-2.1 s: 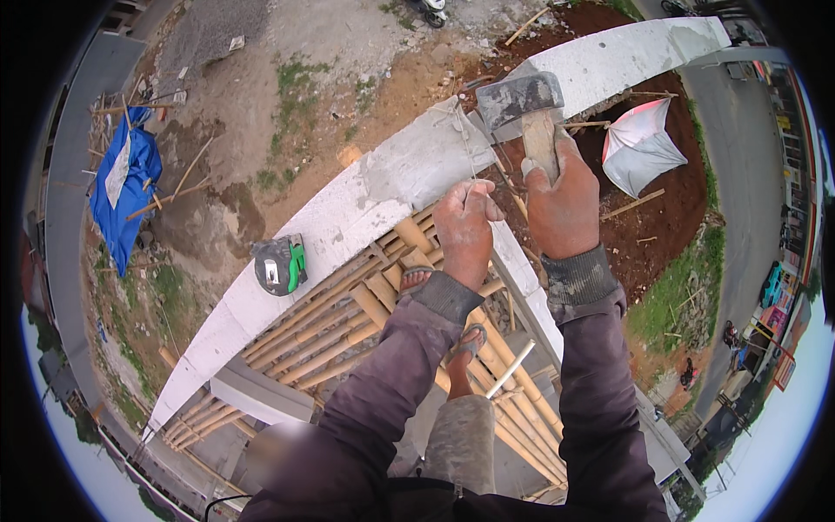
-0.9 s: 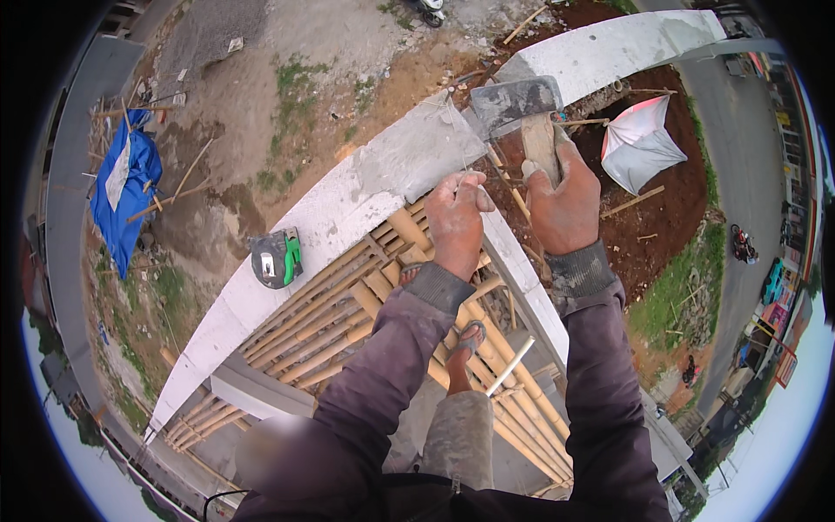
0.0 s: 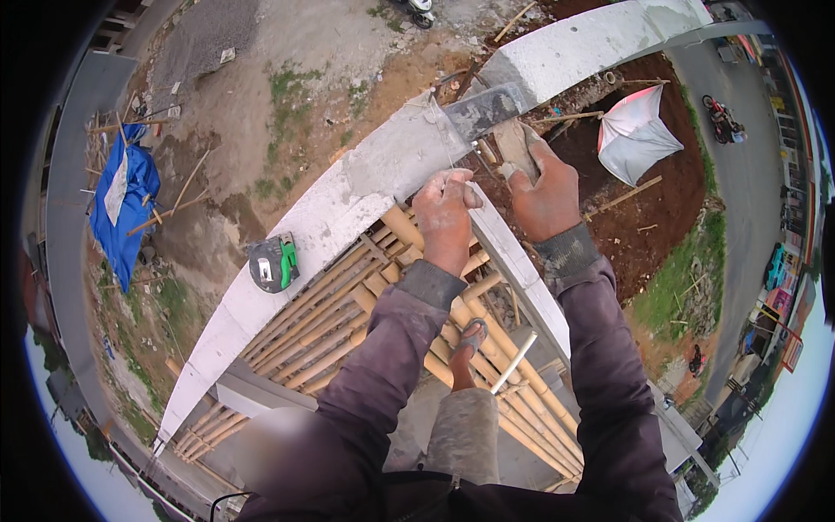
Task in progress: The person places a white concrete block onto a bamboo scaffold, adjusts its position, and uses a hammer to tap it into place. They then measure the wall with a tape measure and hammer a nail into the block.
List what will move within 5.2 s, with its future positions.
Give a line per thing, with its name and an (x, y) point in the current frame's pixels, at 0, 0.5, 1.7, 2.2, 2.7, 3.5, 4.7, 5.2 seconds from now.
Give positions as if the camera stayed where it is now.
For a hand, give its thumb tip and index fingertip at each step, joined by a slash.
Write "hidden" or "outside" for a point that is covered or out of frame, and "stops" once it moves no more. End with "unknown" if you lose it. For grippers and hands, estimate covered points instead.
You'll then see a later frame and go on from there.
wooden-handled hatchet hammer: (506, 133) (517, 130) (507, 103) (492, 84) (477, 99) (499, 127) (488, 120) (485, 124)
left hand: (457, 174)/(471, 178) (462, 173)/(474, 177) (473, 168)/(487, 175) (475, 170)/(485, 174) (494, 160)/(502, 164) (449, 172)/(462, 177) (452, 179)/(462, 183) (451, 178)/(463, 183)
right hand: (515, 170)/(523, 143) (519, 166)/(526, 140) (503, 156)/(514, 139) (495, 129)/(503, 100) (493, 136)/(500, 109) (503, 144)/(501, 142) (498, 139)/(504, 122) (491, 143)/(497, 122)

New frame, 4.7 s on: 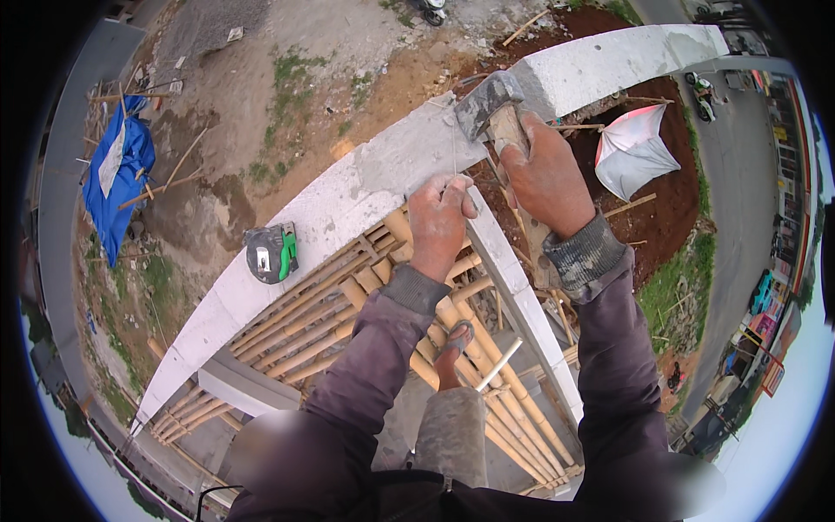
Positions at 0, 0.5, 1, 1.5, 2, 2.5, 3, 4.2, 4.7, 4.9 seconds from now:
wooden-handled hatchet hammer: (506, 129) (503, 133) (503, 130) (512, 100) (496, 111) (501, 128) (482, 128) (529, 125) (504, 105) (505, 106)
left hand: (462, 183)/(471, 189) (461, 182)/(471, 189) (461, 179)/(472, 188) (499, 171)/(505, 175) (498, 172)/(502, 179) (515, 167)/(513, 168) (508, 165)/(516, 170) (516, 171)/(519, 176) (491, 178)/(499, 183) (492, 177)/(500, 182)
right hand: (515, 149)/(521, 132) (508, 153)/(514, 132) (502, 160)/(514, 142) (510, 130)/(520, 111) (502, 143)/(508, 117) (503, 158)/(516, 148) (487, 159)/(494, 136) (522, 151)/(519, 134) (500, 125)/(518, 99) (499, 128)/(514, 99)

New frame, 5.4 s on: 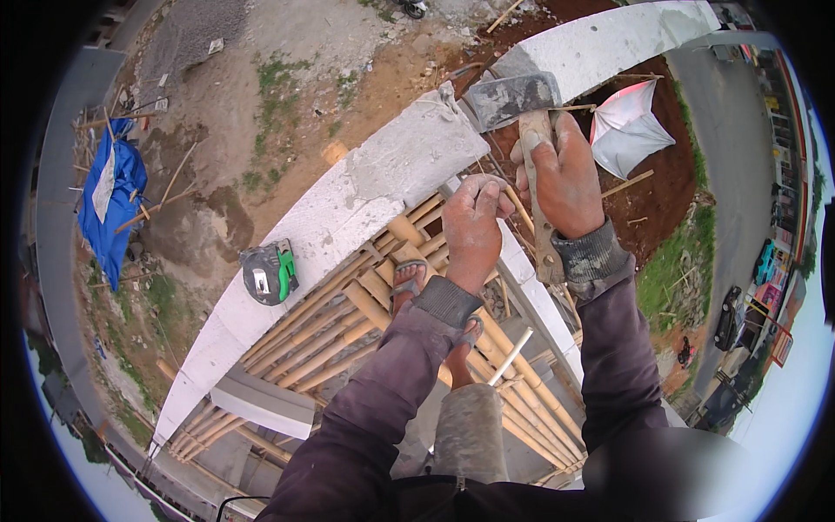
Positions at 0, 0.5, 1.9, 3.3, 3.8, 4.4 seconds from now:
wooden-handled hatchet hammer: (534, 130) (518, 131) (522, 143) (508, 131) (545, 152) (537, 155)
left hand: (494, 182)/(506, 185) (483, 189)/(495, 192) (487, 185)/(497, 189) (493, 177)/(503, 181) (511, 187)/(516, 192) (498, 197)/(504, 202)
right hand: (531, 143)/(532, 144) (522, 142)/(529, 135) (526, 147)/(530, 144) (512, 134)/(522, 136) (542, 165)/(545, 155) (525, 170)/(529, 166)

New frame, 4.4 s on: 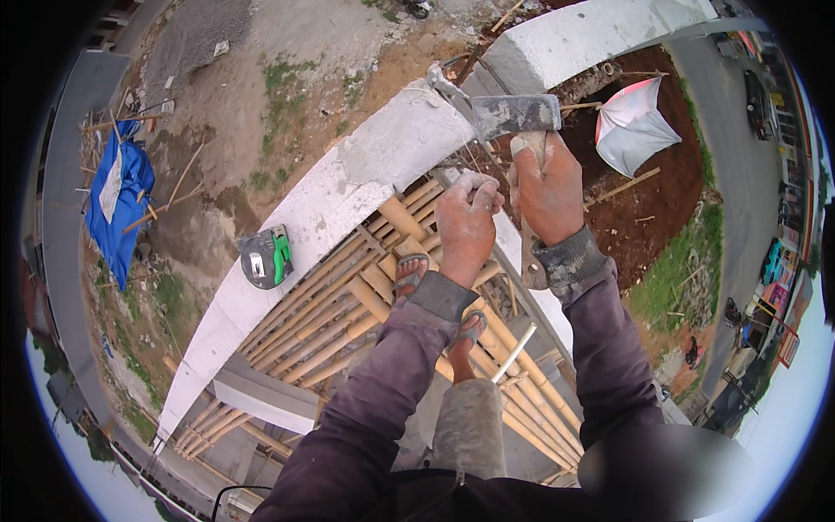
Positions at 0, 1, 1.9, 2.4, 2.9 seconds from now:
wooden-handled hatchet hammer: (527, 140) (530, 125) (528, 140) (399, 186) (360, 200)
green and black tape measure: (265, 257) (265, 257) (265, 257) (271, 253) (248, 305)
left hand: (490, 183)/(497, 188) (497, 193)/(500, 194) (385, 270)/(380, 254) (296, 268)/(242, 228) (270, 319)/(229, 282)
right hand: (514, 154)/(520, 151) (524, 131)/(534, 127) (522, 154)/(527, 147) (404, 216)/(415, 182) (344, 224)/(339, 206)

